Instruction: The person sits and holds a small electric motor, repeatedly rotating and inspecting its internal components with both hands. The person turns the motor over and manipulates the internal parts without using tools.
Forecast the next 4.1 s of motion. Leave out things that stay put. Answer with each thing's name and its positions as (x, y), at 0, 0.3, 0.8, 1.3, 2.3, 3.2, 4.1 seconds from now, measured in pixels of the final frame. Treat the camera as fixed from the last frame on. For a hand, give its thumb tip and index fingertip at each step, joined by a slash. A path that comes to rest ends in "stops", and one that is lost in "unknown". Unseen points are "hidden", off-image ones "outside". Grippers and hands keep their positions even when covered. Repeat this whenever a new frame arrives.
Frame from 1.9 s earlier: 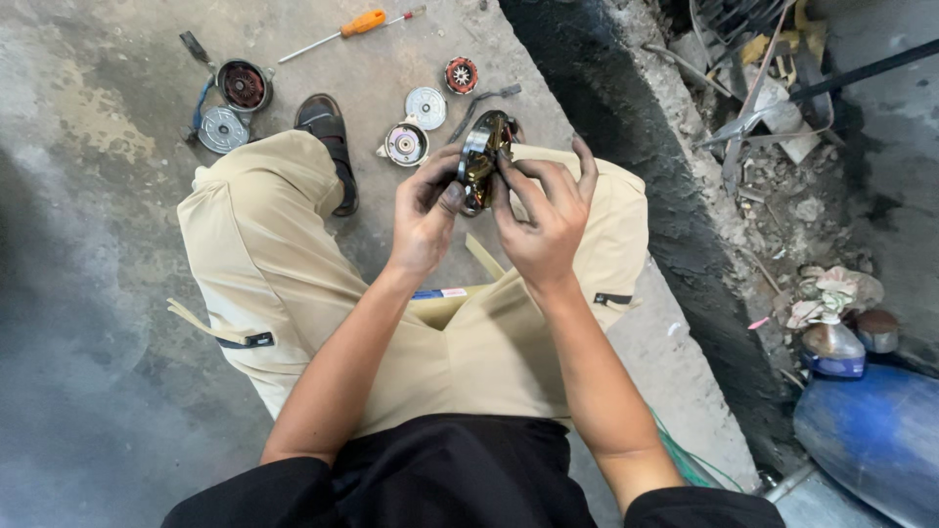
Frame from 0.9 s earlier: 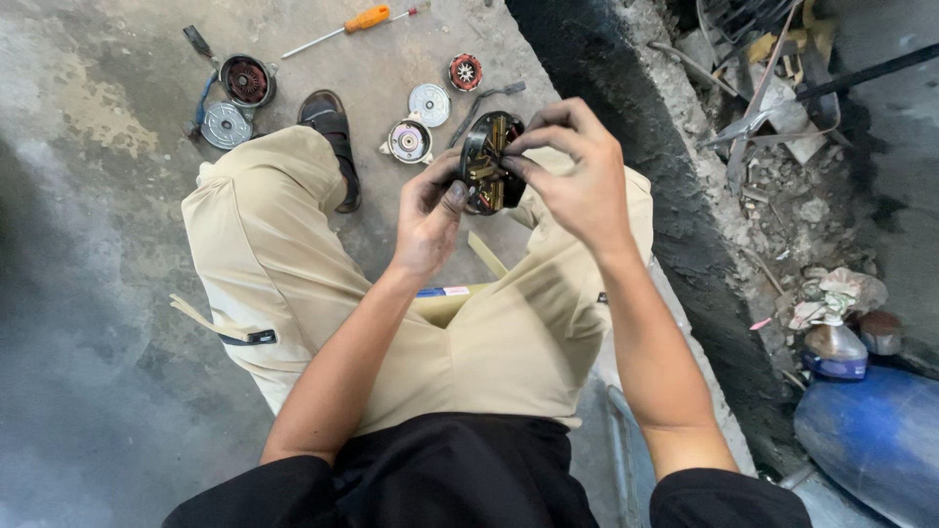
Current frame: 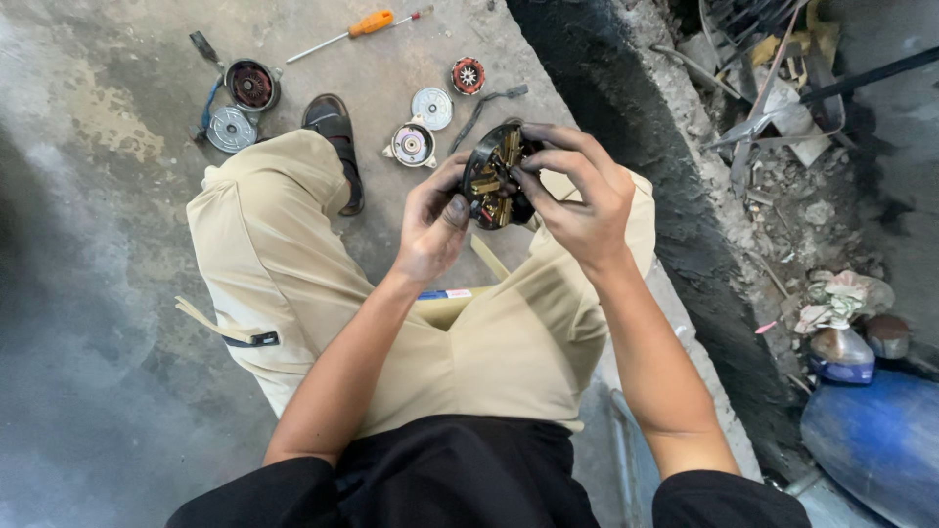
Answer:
round black motor brush plate with brass holders: (499, 176) (499, 176) (507, 182) stops
left hand: (460, 203)/(490, 174) (457, 204)/(485, 172) (471, 206)/(496, 181) (476, 214)/(504, 189) (475, 213)/(506, 181) stops
right hand: (518, 169)/(536, 157) (519, 180)/(525, 161) (523, 193)/(518, 122) (540, 195)/(518, 134) (533, 205)/(526, 131) (539, 210)/(525, 123) (539, 183)/(517, 129)

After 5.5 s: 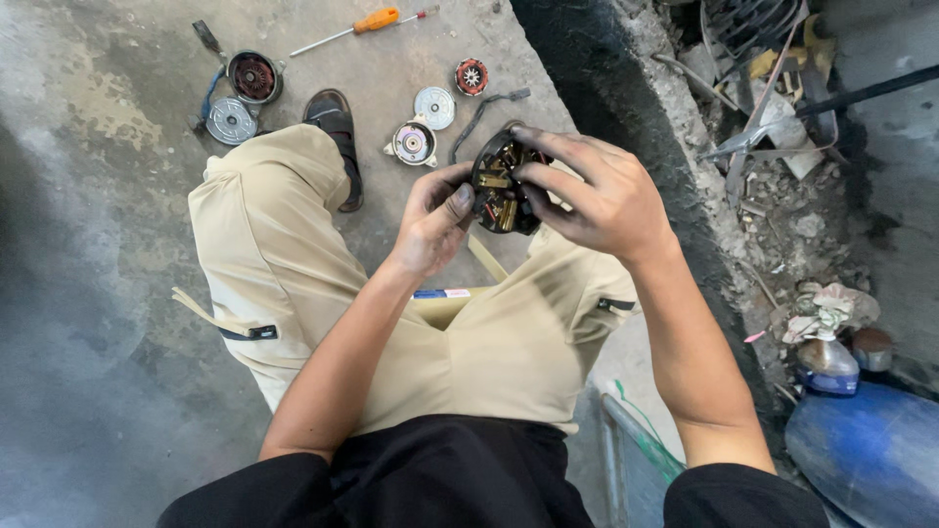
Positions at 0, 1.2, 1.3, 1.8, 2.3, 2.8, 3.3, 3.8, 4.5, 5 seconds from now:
round black motor brush plate with brass holders: (509, 180) (492, 177) (489, 176) (472, 174) (466, 168) (478, 170) (474, 169) (490, 180) (497, 186) (502, 185)
left hand: (465, 193)/(494, 171) (429, 192)/(466, 173) (425, 189)/(461, 172) (410, 188)/(449, 175) (402, 187)/(440, 170) (419, 184)/(453, 165) (414, 182)/(457, 161) (431, 167)/(470, 168) (446, 171)/(479, 177) (451, 169)/(486, 173)
right hand: (534, 189)/(530, 168) (520, 166)/(507, 146) (521, 166)/(504, 146) (517, 193)/(503, 169) (509, 205)/(494, 163) (514, 214)/(508, 178) (504, 210)/(496, 176) (532, 204)/(515, 181) (521, 214)/(518, 188) (521, 204)/(529, 186)

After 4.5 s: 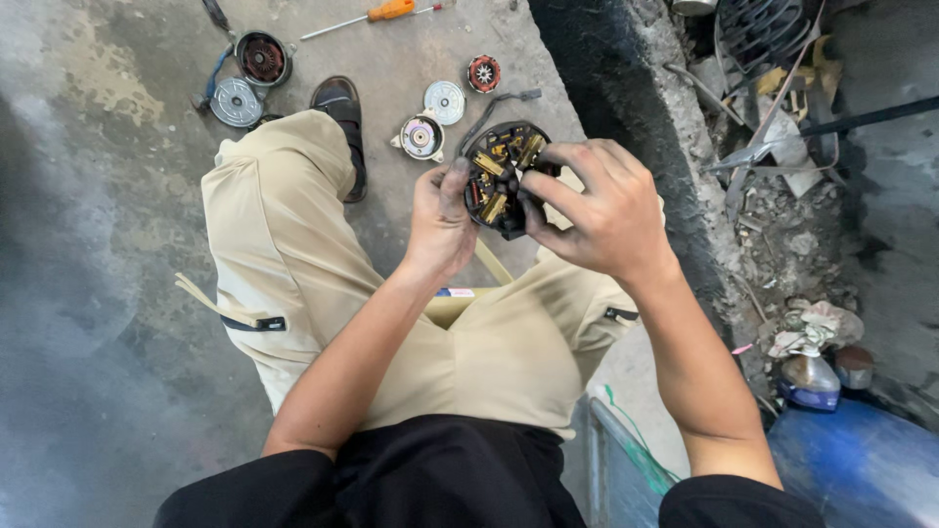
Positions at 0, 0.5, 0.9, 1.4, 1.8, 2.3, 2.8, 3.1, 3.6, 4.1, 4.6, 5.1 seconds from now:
left hand: (457, 159)/(489, 167) (462, 157)/(496, 164) (470, 162)/(502, 172) (471, 169)/(502, 159) (480, 172)/(506, 166) (462, 170)/(493, 166) (468, 170)/(502, 166) (469, 173)/(503, 169) (459, 168)/(491, 168) (453, 167)/(487, 171) (481, 169)/(496, 168) (500, 184)/(493, 166)
right hand: (532, 207)/(532, 180) (532, 198)/(542, 179) (529, 221)/(554, 169) (526, 184)/(543, 152) (538, 190)/(549, 124) (533, 187)/(555, 141) (540, 187)/(534, 164) (540, 189)/(543, 150) (534, 182)/(549, 155) (535, 183)/(550, 159) (518, 189)/(541, 168) (530, 186)/(538, 163)

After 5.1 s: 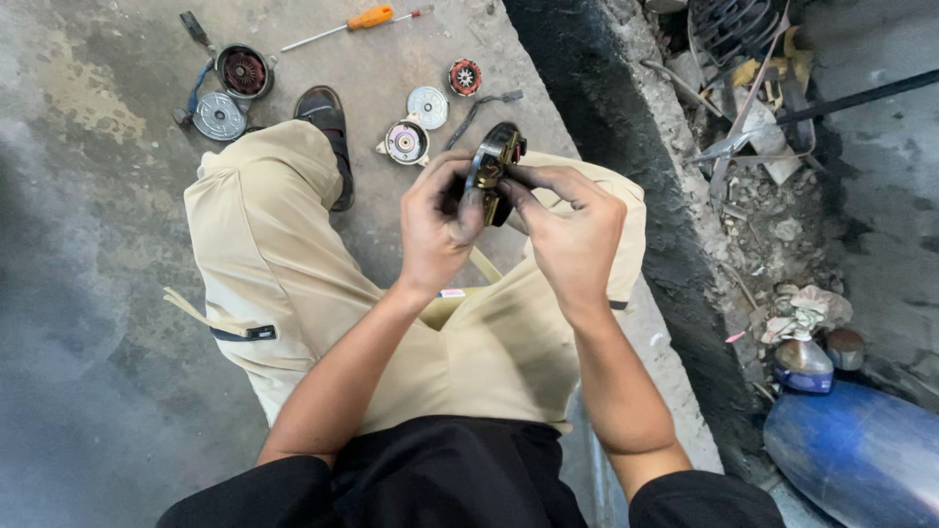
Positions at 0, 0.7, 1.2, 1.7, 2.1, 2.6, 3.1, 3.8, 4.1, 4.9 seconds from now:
round black motor brush plate with brass holders: (494, 173) (491, 173) (490, 173) (487, 173) (489, 178) (488, 195) (493, 206) (498, 199) (498, 200) (488, 197)
left hand: (484, 187)/(476, 170) (475, 186)/(471, 169) (480, 189)/(470, 169) (480, 190)/(468, 172) (474, 199)/(465, 185) (442, 182)/(470, 174) (453, 175)/(479, 186) (468, 176)/(489, 190) (469, 180)/(489, 188) (452, 181)/(472, 176)
right hand: (513, 189)/(520, 165) (508, 186)/(517, 173) (511, 184)/(519, 165) (503, 185)/(514, 169) (498, 191)/(519, 171) (511, 204)/(504, 178) (530, 210)/(506, 186) (509, 209)/(531, 150) (511, 209)/(517, 138) (502, 204)/(507, 136)

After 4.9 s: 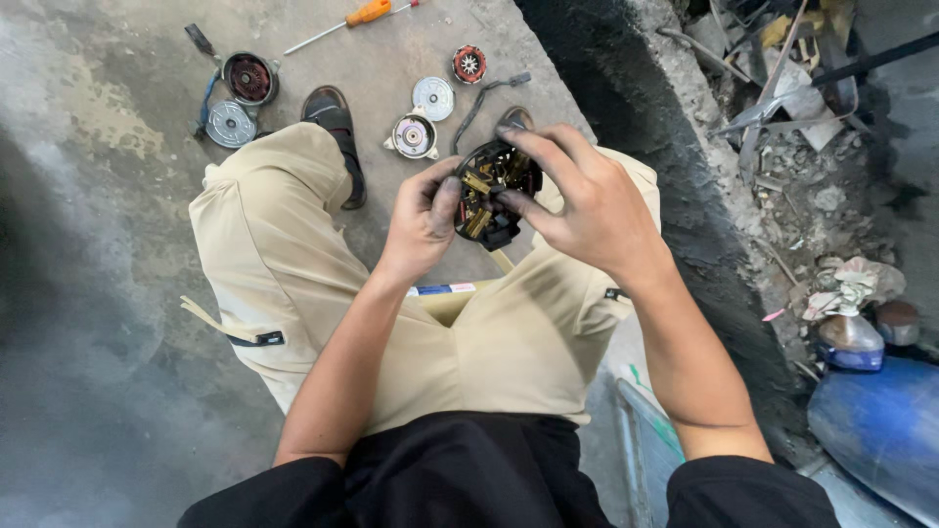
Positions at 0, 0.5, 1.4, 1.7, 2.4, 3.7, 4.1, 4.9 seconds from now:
right hand: (510, 199)/(508, 130) (507, 197)/(509, 136) (502, 197)/(502, 166) (510, 202)/(505, 179) (508, 184)/(516, 156) (503, 182)/(515, 162) (497, 190)/(500, 166) (509, 176)/(512, 147)

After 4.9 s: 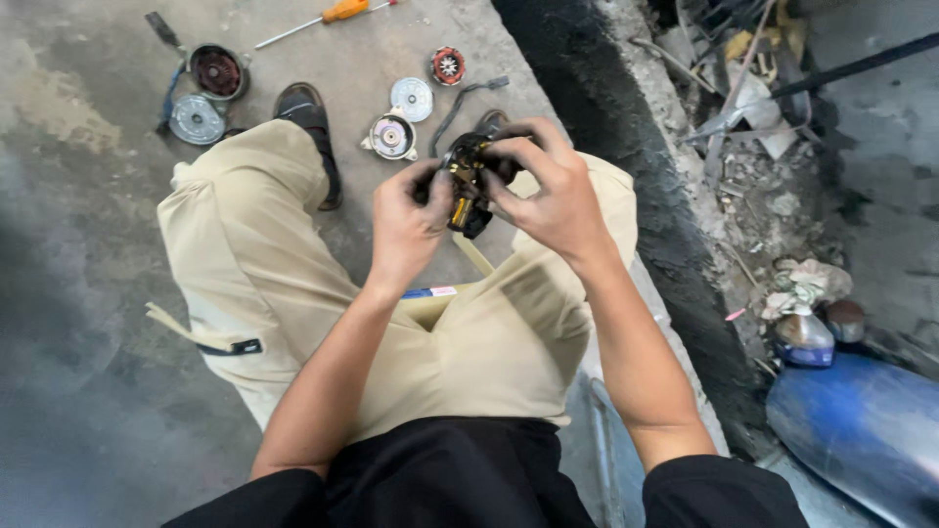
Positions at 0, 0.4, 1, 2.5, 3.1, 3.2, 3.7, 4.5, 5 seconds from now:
round black motor brush plate with brass holders: (472, 183) (467, 177) (468, 174) (463, 165) (466, 174) (467, 177) (473, 183) (460, 180) (454, 191)
left hand: (445, 172)/(452, 171) (445, 162)/(456, 169) (443, 160)/(456, 175) (445, 164)/(445, 153) (443, 163)/(448, 163) (443, 161)/(448, 164) (449, 166)/(454, 163) (420, 158)/(442, 169) (409, 166)/(439, 172)
right hand: (489, 179)/(493, 150) (488, 168)/(492, 144) (492, 167)/(496, 141) (487, 170)/(490, 155) (480, 177)/(482, 153) (486, 184)/(481, 162) (504, 186)/(483, 170) (482, 172)/(498, 138) (491, 199)/(477, 183)

